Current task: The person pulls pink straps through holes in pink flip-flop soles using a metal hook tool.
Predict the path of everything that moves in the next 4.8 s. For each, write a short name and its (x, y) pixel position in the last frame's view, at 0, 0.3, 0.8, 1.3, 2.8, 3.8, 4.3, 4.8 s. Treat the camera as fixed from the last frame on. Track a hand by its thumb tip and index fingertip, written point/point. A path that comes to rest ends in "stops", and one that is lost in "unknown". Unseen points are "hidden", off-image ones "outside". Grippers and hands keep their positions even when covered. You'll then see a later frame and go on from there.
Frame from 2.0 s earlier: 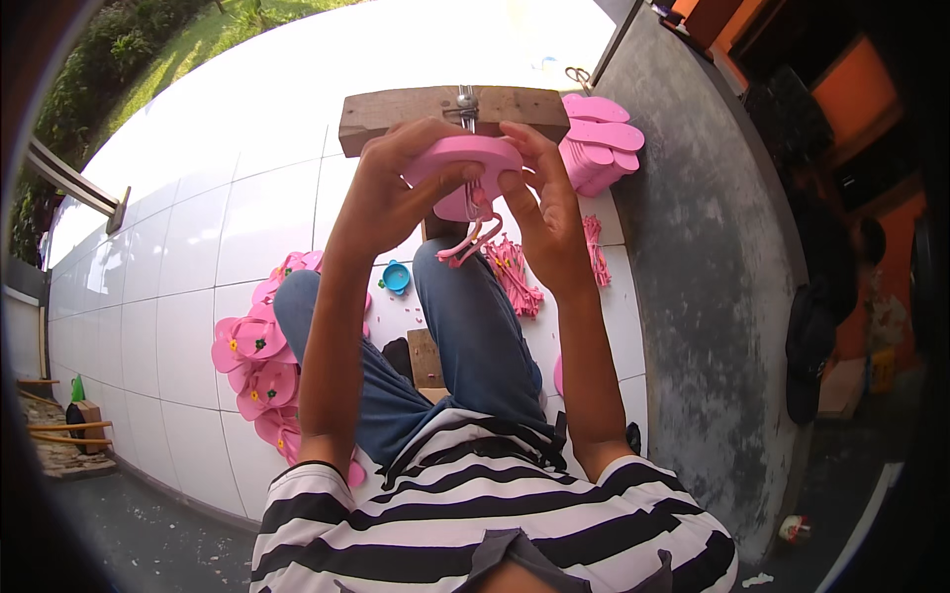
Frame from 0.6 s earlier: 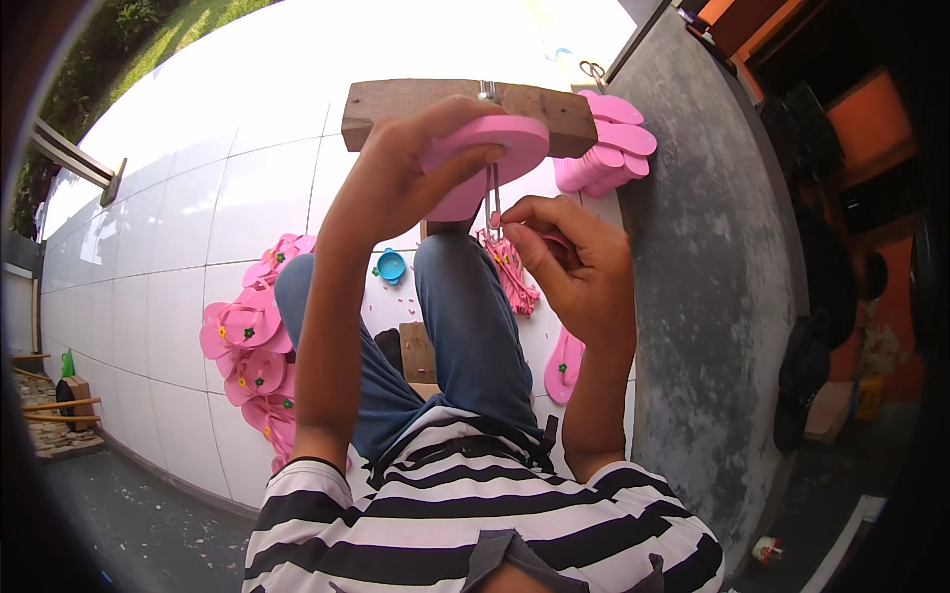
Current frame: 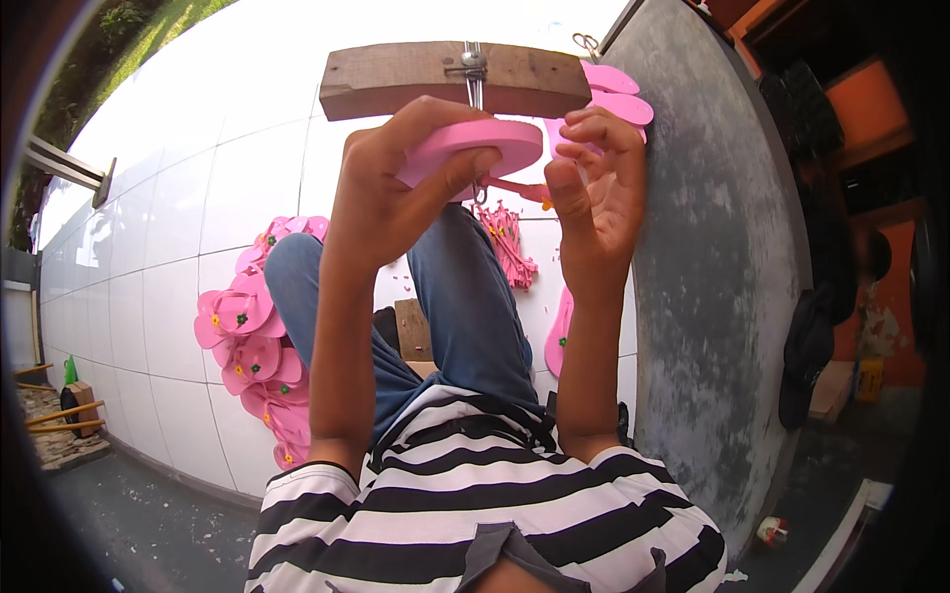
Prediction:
pink flip-flop sole: (469, 156) (468, 177) (481, 190) (470, 115) (450, 300) (525, 266) (503, 231) (508, 149)
pink strap with yellow flower: (520, 190) (478, 249) (519, 218) (497, 210) (487, 359) (450, 260) (470, 256) (489, 251)
left hand: (494, 155)/(482, 125) (483, 164)/(473, 133) (499, 192)/(482, 143) (489, 120)/(479, 79) (468, 277)/(457, 250) (458, 279)/(436, 222) (471, 242)/(456, 214) (482, 149)/(454, 132)
right hand: (542, 169)/(571, 127) (478, 185)/(471, 113) (472, 221)/(560, 149) (493, 206)/(500, 187) (474, 322)/(510, 286) (520, 286)/(560, 243) (492, 248)/(529, 213) (492, 184)/(545, 140)

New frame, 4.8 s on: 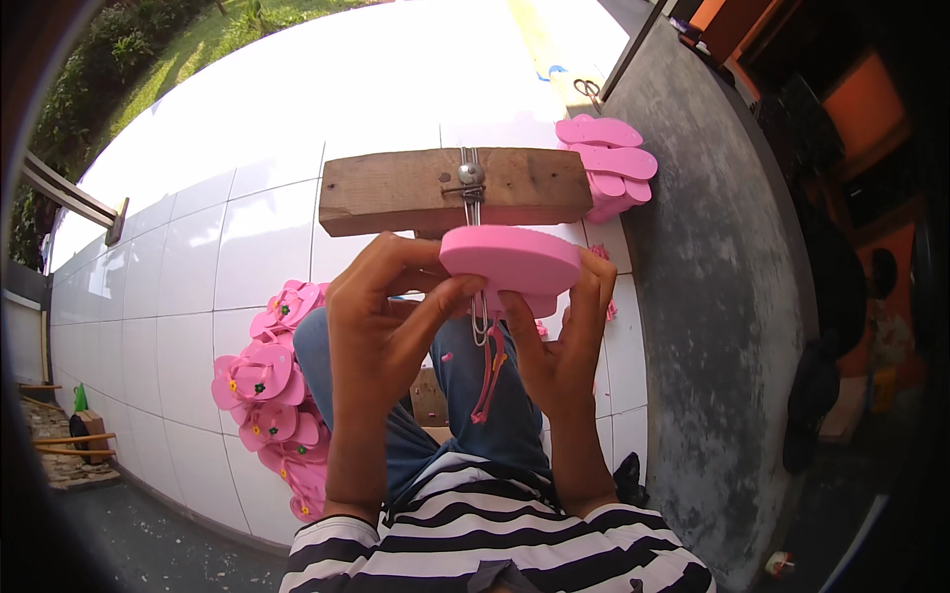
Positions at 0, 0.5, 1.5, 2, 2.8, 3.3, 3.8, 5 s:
pink flip-flop sole: (508, 267) (495, 223) (495, 223) (495, 223) (508, 285) (498, 313) (458, 408) (456, 352)
pink strap with yellow flower: (491, 368) (484, 319) (498, 380) (490, 358) (465, 391) (460, 443) (465, 479) hidden
left hand: (481, 272)/(453, 253) (456, 322)/(448, 307) (486, 389)/(483, 381) (420, 236)/(414, 216) (481, 282)/(474, 249) (510, 283)/(518, 261) (459, 366)/(458, 362) (485, 397)/(425, 367)
right hand: (494, 292)/(545, 248) (476, 320)/(494, 299) (511, 386)/(508, 351) (490, 333)/(495, 316) (549, 323)/(598, 275) (480, 292)/(484, 239) (460, 408)/(489, 381) (497, 348)/(512, 334)

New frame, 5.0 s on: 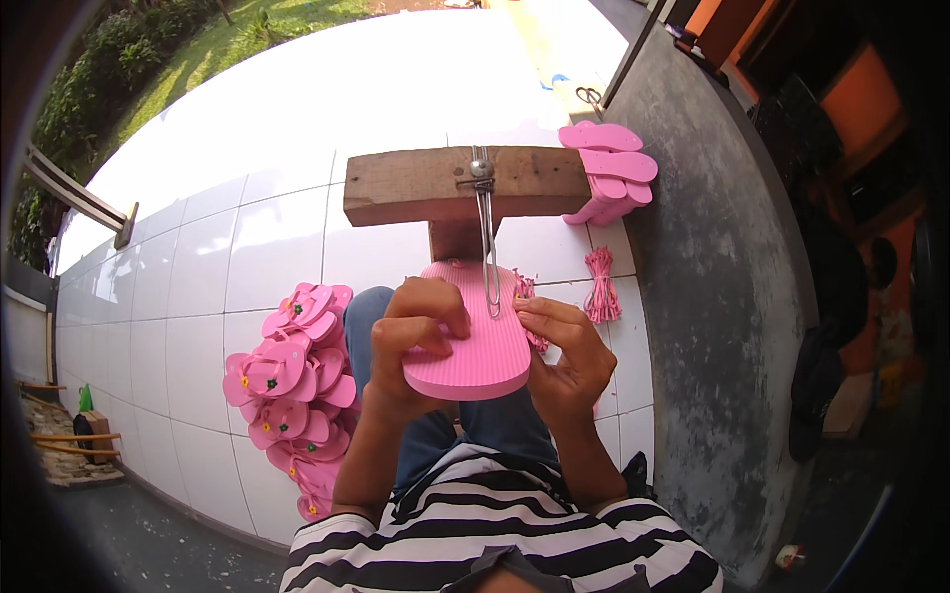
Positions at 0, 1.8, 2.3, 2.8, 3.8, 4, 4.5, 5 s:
pink flip-flop sole: (469, 334) (450, 212) (451, 216) (454, 221) (439, 426) (450, 430) (458, 412) (496, 342)
pink strap with yellow flower: hidden (459, 322) (469, 324) (478, 307) (469, 496) (472, 485) (483, 460) (518, 326)
pink flip-flop with green flower: (609, 419) (609, 419) (609, 419) (609, 419) (609, 419) (609, 419) (609, 419) (585, 380)
left hand: (497, 374)/(443, 342) (498, 342)/(503, 317) (426, 191)/(404, 155) (452, 194)/(445, 181) (434, 413)/(417, 393) (439, 412)/(428, 388) (464, 390)/(454, 377) (447, 383)/(451, 358)
right hand: (507, 333)/(521, 317) (498, 337)/(509, 316) (507, 309)/(483, 315) (505, 276)/(482, 295) (453, 444)/(474, 385) (467, 434)/(465, 381) (483, 421)/(492, 417) (565, 403)/(604, 402)

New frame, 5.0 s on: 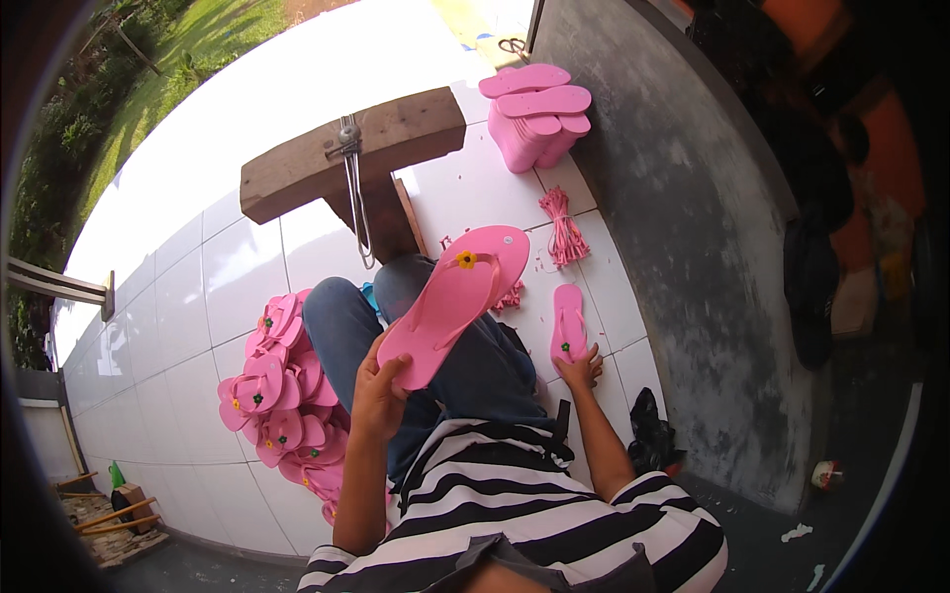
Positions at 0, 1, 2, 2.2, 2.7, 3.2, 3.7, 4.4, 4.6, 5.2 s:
pink flip-flop sole: (450, 304) (490, 257) (247, 397) (228, 446) (267, 440) (258, 437) stops
pink strap with yellow flower: (463, 282) (503, 245) (255, 392) (223, 451) (264, 444) (255, 446) stops
pink flip-flop with green flower: (568, 326) (531, 318) (298, 392) (256, 441) (284, 431) stops
pink flip-flop sole: (524, 80) (524, 80) (524, 80) (524, 80) (524, 80) (524, 80) (528, 81) (522, 55) (541, 235) (366, 302)
left hand: (404, 354)/(408, 329) (494, 303)/(489, 272) (302, 420)/(289, 407) (252, 451)/(251, 438) (275, 443)/(294, 440) (247, 320)/(256, 328) (303, 93)/(303, 125) (287, 102)/(286, 114) (347, 303)/(286, 219) (419, 318)/(390, 297)
right hand: (557, 355)/(598, 345) (516, 380)/(563, 322) (407, 398)/(397, 335) (412, 387)/(400, 345) (431, 359)/(421, 339) (507, 253)/(494, 255) (480, 106)/(489, 98) (499, 131)/(526, 105) (486, 296)/(491, 267) (422, 312)/(423, 285)

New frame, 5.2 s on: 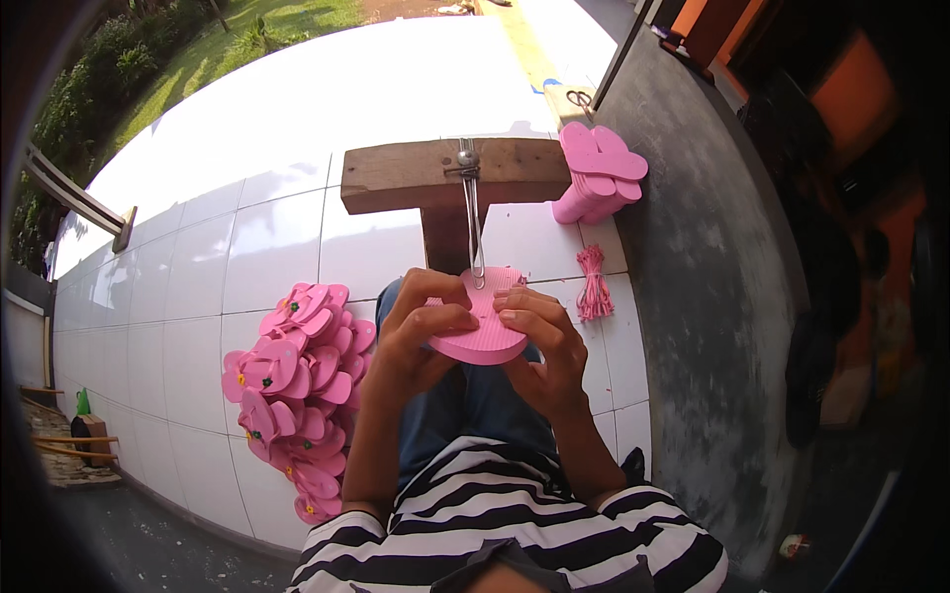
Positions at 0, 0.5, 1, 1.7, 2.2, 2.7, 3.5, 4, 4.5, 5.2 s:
pink flip-flop sole: (479, 317) (480, 273) (464, 198) (455, 207) (460, 207) (426, 205) stops
pink flip-flop sole: (612, 163) (612, 163) (612, 163) (605, 165) (652, 243) (539, 355) (491, 282) (488, 248) (484, 208) (480, 223)
left hand: (484, 340)/(470, 316) (488, 304)/(453, 273) (467, 198)/(396, 139) (469, 194)/(427, 159) (468, 187)/(432, 137) (498, 375)/(488, 341) (467, 309)/(446, 284) (462, 274)/(440, 254) (453, 219)/(418, 193) (473, 333)/(473, 306)
right hand: (487, 335)/(505, 311) (494, 299)/(509, 262) (499, 218)/(536, 212) (571, 159)/(561, 161) (631, 287)/(645, 271) (524, 373)/(553, 341) (491, 312)/(517, 262) (489, 287)/(515, 225) (480, 218)/(574, 183) (509, 311)/(519, 305)

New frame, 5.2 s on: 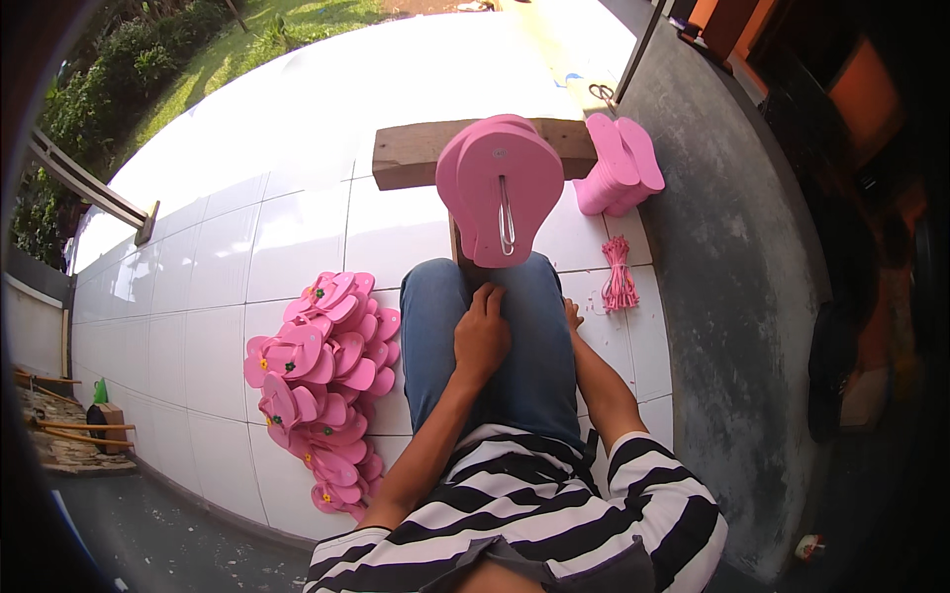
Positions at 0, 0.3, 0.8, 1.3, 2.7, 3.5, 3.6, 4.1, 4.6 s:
pink flip-flop strap: hidden hidden (564, 279) (563, 294) (529, 302) (526, 306) (534, 308) (532, 296) (538, 342)
left hand: (498, 317)/(499, 289) (512, 316)/(515, 286) (499, 316)/(500, 290) (489, 316)/(492, 293) (486, 306)/(487, 303) (521, 325)/(512, 321) (531, 325)/(522, 326) (543, 316)/(537, 314) (525, 389)/(526, 371)
right hand: (534, 300)/(543, 294) (561, 302)/(566, 301) (559, 291)/(573, 299) (564, 303)/(567, 302) (575, 351)/(578, 340) (595, 380)/(595, 370) (608, 375)/(607, 366) (630, 303)/(629, 294) (526, 317)/(520, 324)

